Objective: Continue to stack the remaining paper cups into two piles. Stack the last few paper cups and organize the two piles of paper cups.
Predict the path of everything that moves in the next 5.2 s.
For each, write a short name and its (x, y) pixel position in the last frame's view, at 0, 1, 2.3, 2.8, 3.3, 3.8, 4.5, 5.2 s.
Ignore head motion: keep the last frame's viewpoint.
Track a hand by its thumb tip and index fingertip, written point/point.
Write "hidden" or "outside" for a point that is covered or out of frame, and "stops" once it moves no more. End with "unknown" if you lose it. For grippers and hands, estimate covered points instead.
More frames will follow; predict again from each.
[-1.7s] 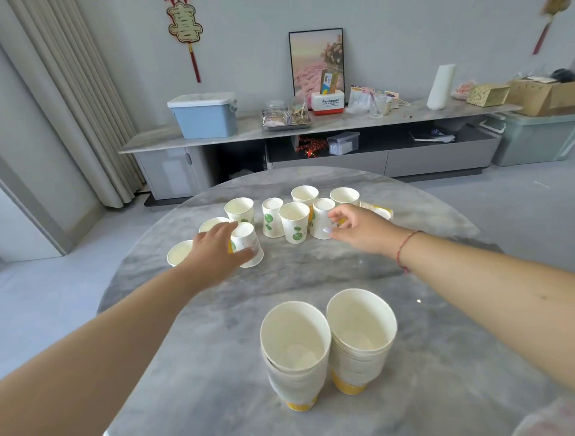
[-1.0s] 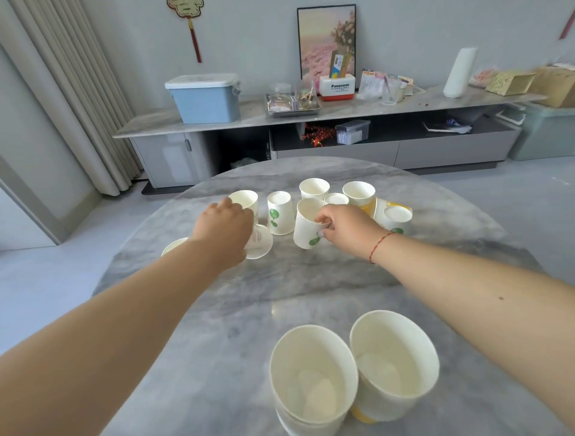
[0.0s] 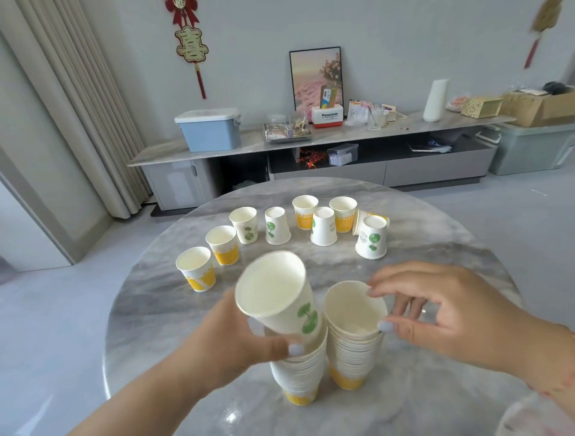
yellow and white paper cup: (198, 269) (208, 252) (291, 315) (294, 330) hidden hidden hidden hidden
white paper cup with green print: (372, 236) (370, 236) (349, 290) (352, 310) hidden hidden hidden hidden
yellow and white paper cup: (224, 245) (224, 245) (224, 245) (224, 245) (225, 241) (226, 247) (274, 219) (281, 294)
white paper cup with green print: (323, 226) (323, 226) (323, 226) (323, 226) (323, 226) (319, 227) (309, 201) (354, 302)
left hand: (306, 355)/(295, 280) (211, 246)/(193, 272) (291, 345)/(282, 288) (272, 306)/(270, 288) (235, 253)/(216, 232) (235, 246)/(217, 254) (282, 222)/(268, 196) (306, 331)/(288, 243)
right hand: (381, 321)/(366, 292) (368, 232)/(367, 210) (360, 336)/(349, 242) (364, 306)/(342, 246) (334, 236)/(338, 222) (313, 228)/(323, 220) (313, 226)/(307, 199) (351, 348)/(339, 258)

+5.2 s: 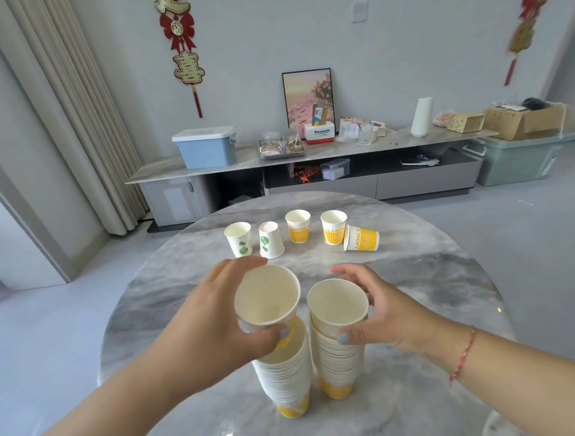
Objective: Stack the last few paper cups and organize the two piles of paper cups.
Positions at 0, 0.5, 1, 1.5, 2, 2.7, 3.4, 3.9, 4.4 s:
yellow and white paper cup: (269, 304) (286, 334) hidden hidden hidden hidden hidden hidden hidden
white paper cup with green print: (239, 239) (239, 239) (239, 239) (242, 236) (248, 229) (279, 321) hidden hidden hidden
yellow and white paper cup: (333, 227) (333, 227) (333, 227) (328, 226) (318, 209) (336, 308) hidden hidden hidden
white paper cup with green print: (270, 240) (270, 240) (270, 240) (270, 240) (270, 240) (270, 240) (270, 240) (273, 237) (265, 257)
yellow and white paper cup: (362, 238) (362, 238) (362, 238) (362, 238) (362, 238) (362, 238) (360, 236) (344, 245) (338, 263)
left hand: (292, 338)/(276, 257) (310, 385)/(293, 288) (264, 254)/(249, 235) (236, 241)/(235, 235) (241, 227)/(232, 231) (271, 336)/(265, 318) (265, 251)/(260, 245) (275, 240)/(263, 216) (272, 246)/(258, 237)
right hand: (334, 353)/(325, 270) (328, 342)/(312, 278) (338, 217)/(335, 222) (327, 226)/(330, 215) (326, 207)/(327, 207) (353, 313)/(354, 302) (362, 248)/(371, 232) (344, 258)/(350, 240) (341, 277)/(343, 253)

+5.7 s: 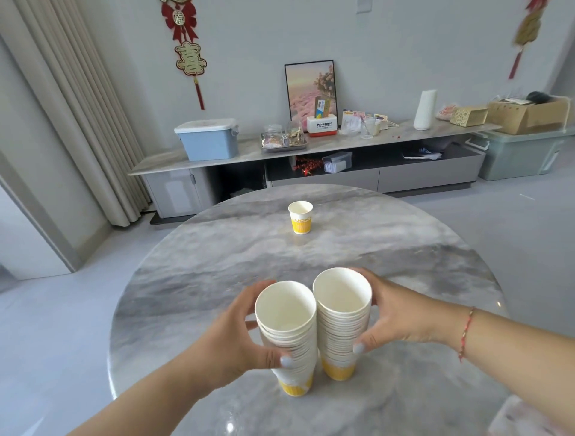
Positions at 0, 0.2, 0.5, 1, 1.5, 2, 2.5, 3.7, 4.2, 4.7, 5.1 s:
stack of paper cups: (289, 338) (288, 340) (278, 326) (282, 330) (282, 330) (282, 330) (282, 330) (229, 291) (172, 244) (131, 228) (131, 228)
stack of paper cups: (342, 324) (340, 324) (339, 315) (344, 315) (344, 315) (344, 315) (344, 315) (322, 311) (286, 304) (253, 298) (172, 282)
yellow and white paper cup: (301, 218) (301, 218) (301, 218) (301, 218) (300, 217) (313, 188) (339, 276) hidden hidden hidden hidden
left hand: (298, 367)/(281, 286) (301, 381)/(290, 313) (290, 360)/(282, 308) (240, 301)/(253, 268) (257, 265)/(266, 265) (237, 257)/(257, 269) (234, 270)/(264, 286) (248, 326)/(236, 304) (193, 270)/(181, 258) (187, 306)/(188, 298) (167, 309)/(165, 290)
right hand: (350, 353)/(331, 275) (341, 353)/(328, 282) (338, 340)/(328, 274) (347, 244)/(339, 227) (311, 229)/(304, 223) (328, 193)/(334, 177) (356, 288)/(352, 259) (315, 356)/(317, 309) unknown

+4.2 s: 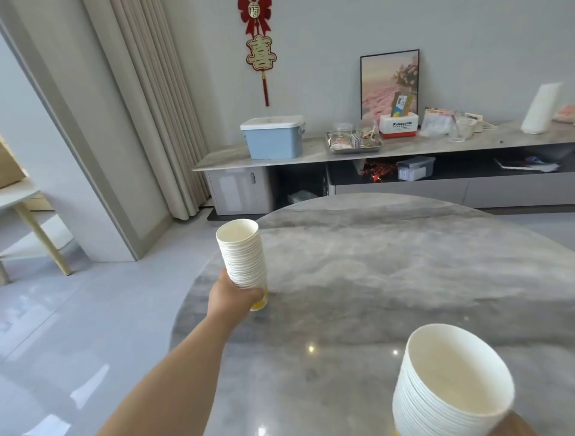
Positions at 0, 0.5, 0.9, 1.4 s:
stack of paper cups: (244, 263) (213, 260) stops
stack of paper cups: (394, 373) (344, 353) (239, 308) (229, 304)
left hand: (261, 293)/(248, 274) (264, 357)/(262, 341) (234, 348)/(233, 320) (228, 341)/(223, 314)

